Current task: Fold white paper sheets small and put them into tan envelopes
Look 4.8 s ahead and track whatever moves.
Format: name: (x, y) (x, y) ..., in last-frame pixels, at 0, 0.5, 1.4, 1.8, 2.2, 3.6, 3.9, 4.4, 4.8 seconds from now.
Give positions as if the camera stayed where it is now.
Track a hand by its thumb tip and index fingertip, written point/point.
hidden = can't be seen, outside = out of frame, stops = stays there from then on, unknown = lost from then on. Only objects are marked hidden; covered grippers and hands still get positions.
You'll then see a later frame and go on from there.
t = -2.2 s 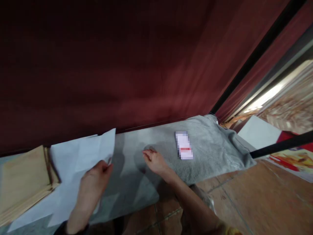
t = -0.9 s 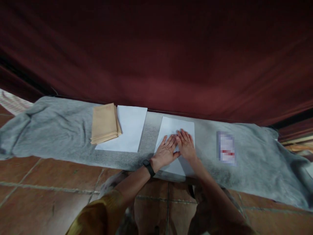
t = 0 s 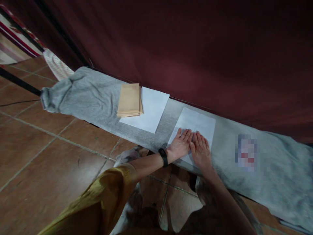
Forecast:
left hand: (190, 144)/(193, 135) (185, 141)/(184, 130) (190, 126)/(188, 116) (189, 130)/(193, 121) (182, 128)/(180, 118) (186, 145)/(187, 133) (186, 145)/(187, 134) (189, 140)/(190, 130) (194, 130)/(194, 122)
right hand: (191, 145)/(194, 134) (197, 146)/(202, 136) (203, 126)/(208, 121) (192, 133)/(193, 125) (197, 139)/(203, 131) (210, 143)/(213, 138) (210, 142)/(212, 136) (209, 145)/(204, 138) (209, 134)/(207, 128)

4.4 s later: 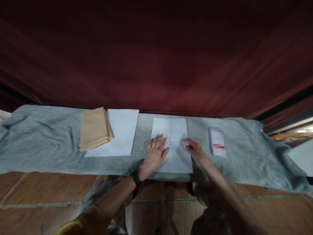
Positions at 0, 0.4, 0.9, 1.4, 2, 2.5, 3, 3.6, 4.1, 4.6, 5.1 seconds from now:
left hand: (167, 150)/(166, 140) (169, 138)/(168, 130) (166, 133)/(167, 125) (159, 130)/(157, 121) (167, 149)/(168, 138) (160, 152)/(158, 141) (171, 170)/(172, 155) (170, 170)/(173, 157) (167, 164)/(171, 154) (169, 165)/(171, 154) (166, 138)/(165, 129)
right hand: (187, 147)/(182, 142) (183, 137)/(181, 132) (169, 130)/(168, 126) (179, 127)/(182, 121) (172, 151)/(173, 141) (181, 153)/(185, 143) (174, 162)/(173, 150) (173, 156)/(173, 146) (185, 140)/(186, 133) (185, 135)/(182, 134) (184, 136)/(183, 130)

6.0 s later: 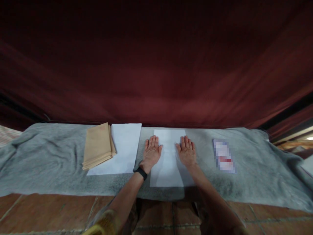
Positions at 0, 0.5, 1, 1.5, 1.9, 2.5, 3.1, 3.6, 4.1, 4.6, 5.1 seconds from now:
left hand: (160, 146)/(158, 138) (168, 160)/(170, 149) (160, 159)/(157, 148) (168, 172)/(171, 158) (168, 170)/(165, 156) (171, 167)/(171, 153) (171, 150)/(172, 140) (169, 146)/(170, 138) (167, 144)/(166, 136) (171, 139)/(168, 132) (164, 138)/(159, 131)
right hand: (178, 145)/(183, 138) (170, 157)/(171, 148) (181, 158)/(186, 147) (171, 171)/(173, 157) (178, 170)/(182, 155) (178, 166)/(178, 152) (175, 150)/(174, 141) (172, 143)/(172, 138) (172, 138)/(173, 131) (175, 138)/(177, 131) (175, 137)/(180, 131)

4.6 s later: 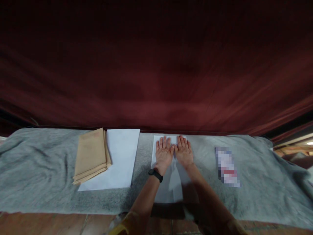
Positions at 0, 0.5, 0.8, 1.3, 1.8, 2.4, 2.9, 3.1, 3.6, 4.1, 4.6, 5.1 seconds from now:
left hand: (172, 147)/(169, 139) (164, 145)/(159, 137) (163, 146)/(161, 137) (166, 145)/(161, 137) (165, 144)/(159, 137) (176, 183)/(173, 167) (169, 184)/(171, 170) (168, 185)/(162, 169) (177, 173)/(174, 159) (165, 149)/(160, 140) (185, 147)/(180, 139) (185, 149)/(181, 139)
right hand: (176, 146)/(178, 138) (176, 144)/(181, 137) (168, 147)/(169, 139) (186, 150)/(190, 142) (174, 170)/(177, 158) (177, 170)/(177, 158) (172, 185)/(172, 171) (178, 183)/(180, 168) (179, 181)/(183, 168) stops

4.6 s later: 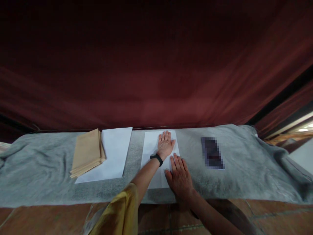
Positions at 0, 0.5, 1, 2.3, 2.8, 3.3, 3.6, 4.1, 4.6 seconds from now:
left hand: (174, 140)/(170, 133) (174, 141)/(171, 133) (162, 164)/(162, 153) (156, 173)/(148, 158) (156, 172)/(149, 158) (143, 165)/(149, 157) (138, 165)/(149, 157) (142, 161)/(147, 154) (143, 161)/(149, 158)
right hand: (167, 170)/(171, 158) (167, 170)/(171, 157) (169, 168)/(171, 157) (174, 165)/(177, 153) (181, 161)/(181, 156) (179, 167)/(174, 155) (183, 162)/(173, 155) (178, 159)/(172, 155) (180, 165)/(170, 160)

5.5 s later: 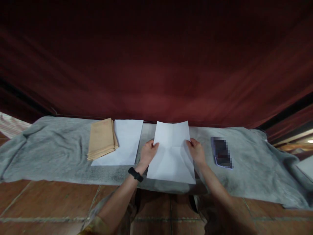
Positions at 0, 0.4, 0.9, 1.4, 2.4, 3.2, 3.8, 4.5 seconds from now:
left hand: (158, 143)/(156, 148) (157, 147)/(155, 150) (166, 149)/(168, 140) (161, 148)/(156, 139) (161, 151)/(158, 142) (162, 165)/(157, 154) (166, 152)/(162, 143) (170, 135)/(166, 128)
right hand: (187, 141)/(187, 146) (185, 144)/(185, 141) (169, 149)/(168, 141) (177, 148)/(180, 140) (179, 148)/(181, 140) (179, 159)/(181, 149) (181, 160)/(184, 150) (181, 157)/(183, 149)

